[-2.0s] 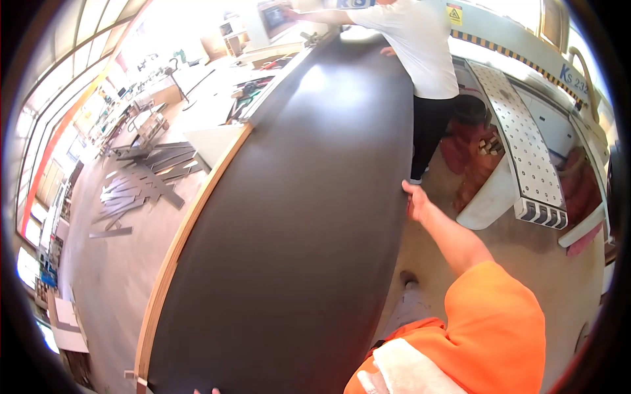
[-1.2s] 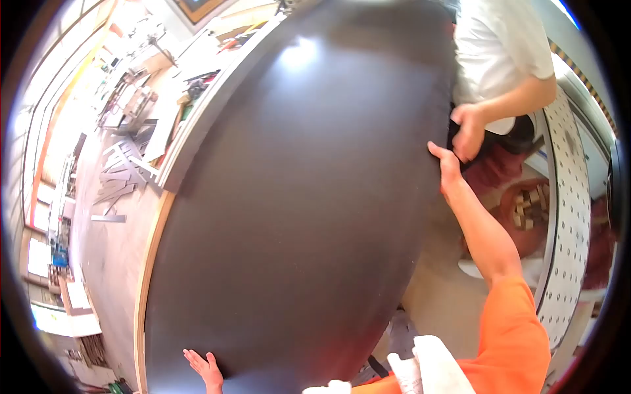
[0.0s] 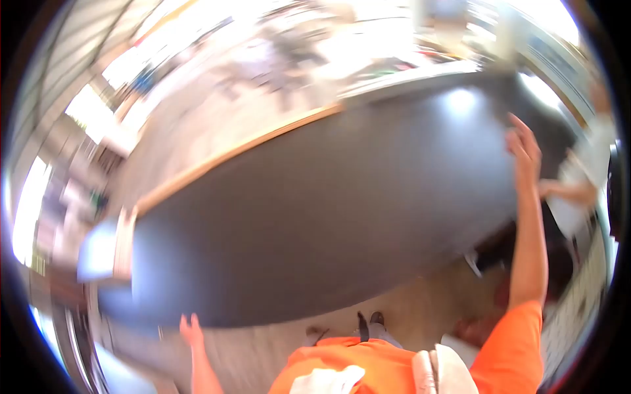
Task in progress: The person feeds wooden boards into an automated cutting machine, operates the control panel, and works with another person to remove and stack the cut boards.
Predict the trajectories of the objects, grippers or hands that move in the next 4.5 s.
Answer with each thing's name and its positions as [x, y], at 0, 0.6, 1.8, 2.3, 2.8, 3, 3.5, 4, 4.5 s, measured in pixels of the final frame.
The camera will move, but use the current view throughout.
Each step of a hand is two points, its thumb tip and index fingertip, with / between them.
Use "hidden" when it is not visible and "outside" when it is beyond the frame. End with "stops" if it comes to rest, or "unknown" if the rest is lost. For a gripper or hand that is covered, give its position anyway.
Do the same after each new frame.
large black laminated board: [330, 207] [208, 249] hidden hidden [229, 240] [205, 240] [211, 255] [195, 267] [153, 266]
left hand: [195, 316]/[184, 315] [136, 304]/[131, 304] unknown
right hand: [510, 140]/[511, 125] [380, 299]/[381, 298] unknown

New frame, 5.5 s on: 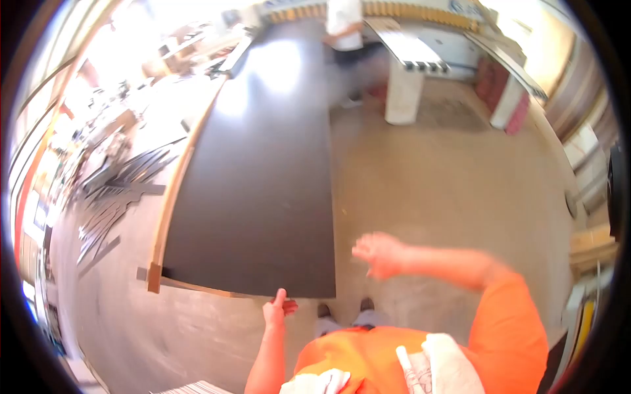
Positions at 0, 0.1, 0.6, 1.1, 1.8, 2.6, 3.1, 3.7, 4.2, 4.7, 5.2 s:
large black laminated board: [268, 143] [268, 148] [237, 153] [237, 131] [247, 133] [271, 135] [276, 136] [289, 179] [294, 170] [300, 133] [349, 120]
left hand: [281, 289]/[288, 296] [273, 290]/[279, 298] [183, 273]/[173, 267] [180, 261]/[166, 256] [183, 252]/[166, 249] [192, 259]/[172, 252] [194, 261]/[174, 256] [193, 256]/[172, 251] [194, 261]/[175, 251] [216, 270]/[193, 259] [274, 277]/[273, 278]
right hand: [370, 273]/[356, 249] [403, 233]/[381, 217] [334, 289]/[353, 265] [308, 290]/[303, 294] [318, 289]/[313, 293] [335, 292]/[332, 292] [335, 303]/[333, 301] [336, 300]/[331, 302] [337, 306]/[334, 304] [379, 291]/[369, 292] [477, 256]/[462, 255]

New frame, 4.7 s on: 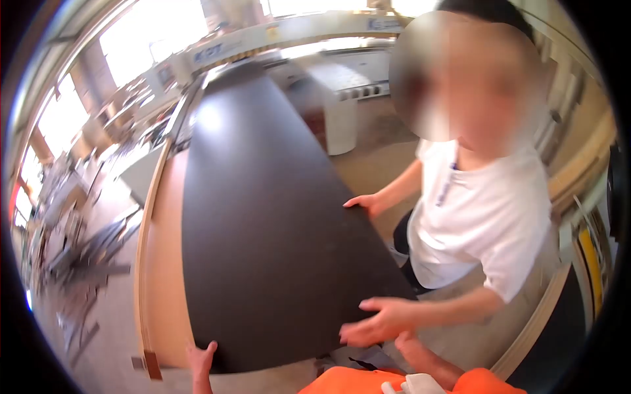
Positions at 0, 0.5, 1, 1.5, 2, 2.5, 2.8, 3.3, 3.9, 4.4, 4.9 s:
large black laminated board: [261, 187] [308, 163] [409, 144] [355, 123] [355, 123] [355, 123] [290, 70] [276, 71] [274, 81] [268, 105] [313, 100]
left hand: [215, 345]/[186, 339] [279, 336]/[277, 337] [441, 260]/[440, 268] [466, 207]/[459, 209] [328, 135]/[326, 141] [275, 85]/[276, 90] [264, 77]/[266, 82] [277, 81]/[277, 84] [249, 108]/[251, 109] [253, 128]/[254, 132] [264, 142]/[267, 143]
right hand: [386, 314]/[376, 318] [464, 247]/[449, 252] [518, 208]/[510, 199] [509, 218]/[497, 208] [407, 151]/[401, 159] [322, 93]/[319, 99] [302, 84]/[300, 90] [306, 83]/[304, 90] [320, 94]/[317, 98] [336, 103]/[335, 107] [355, 106]/[358, 108]

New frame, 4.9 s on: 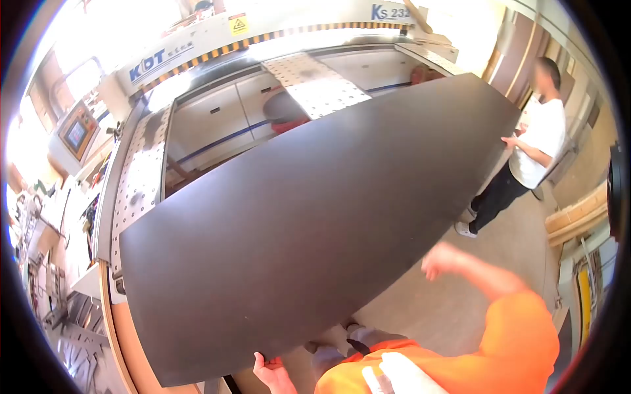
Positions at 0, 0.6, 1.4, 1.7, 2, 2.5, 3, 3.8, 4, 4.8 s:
large black laminated board: [325, 212] [319, 237] [243, 239] [273, 218] [280, 213] [253, 240] [231, 282] [222, 289] [220, 297] outside
left hand: [254, 353]/[257, 344] [265, 357]/[267, 353] outside outside outside outside outside outside outside outside
right hand: [422, 262]/[427, 267] [384, 290]/[396, 294] [349, 222]/[343, 221] [348, 217]/[346, 218] [346, 211]/[346, 213] [349, 205]/[344, 207] [331, 212]/[325, 216] [295, 224]/[291, 231] [292, 239]/[287, 247] [260, 305]/[261, 309]

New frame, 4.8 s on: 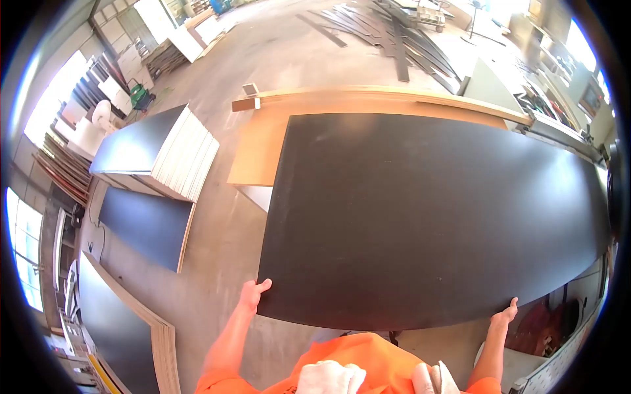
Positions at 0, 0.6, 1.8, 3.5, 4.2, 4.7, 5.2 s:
large black laminated board: [444, 217] [437, 180] [382, 178] [300, 175] [355, 151] [455, 187] [454, 172]
left hand: [270, 280]/[272, 282] [262, 255]/[266, 260] [256, 158]/[253, 165] [239, 189]/[238, 187] [260, 131]/[255, 139] stops
right hand: [517, 296]/[507, 292] [514, 273]/[503, 269] [510, 284]/[500, 289] [330, 137]/[337, 122] [273, 135]/[284, 116] [280, 142]/[293, 123] [481, 265]/[495, 278]

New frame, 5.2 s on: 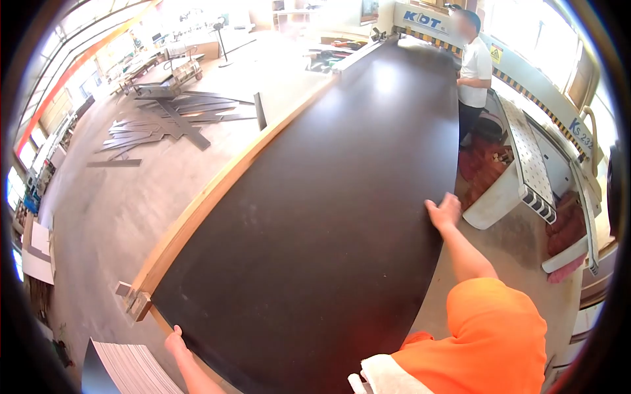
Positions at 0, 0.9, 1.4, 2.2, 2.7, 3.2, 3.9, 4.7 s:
large black laminated board: [350, 182] [358, 178] [358, 180] [346, 205] [309, 251] [281, 348] [332, 355] [286, 336]
left hand: [176, 325]/[179, 330] [176, 324]/[179, 329] [176, 324]/[179, 329] [177, 324]/[183, 328] outside outside outside outside
right hand: [428, 203]/[444, 196] [443, 209]/[447, 207] [446, 210]/[449, 207] [445, 209]/[447, 206] [438, 214]/[429, 218] [379, 352]/[370, 351] outside outside

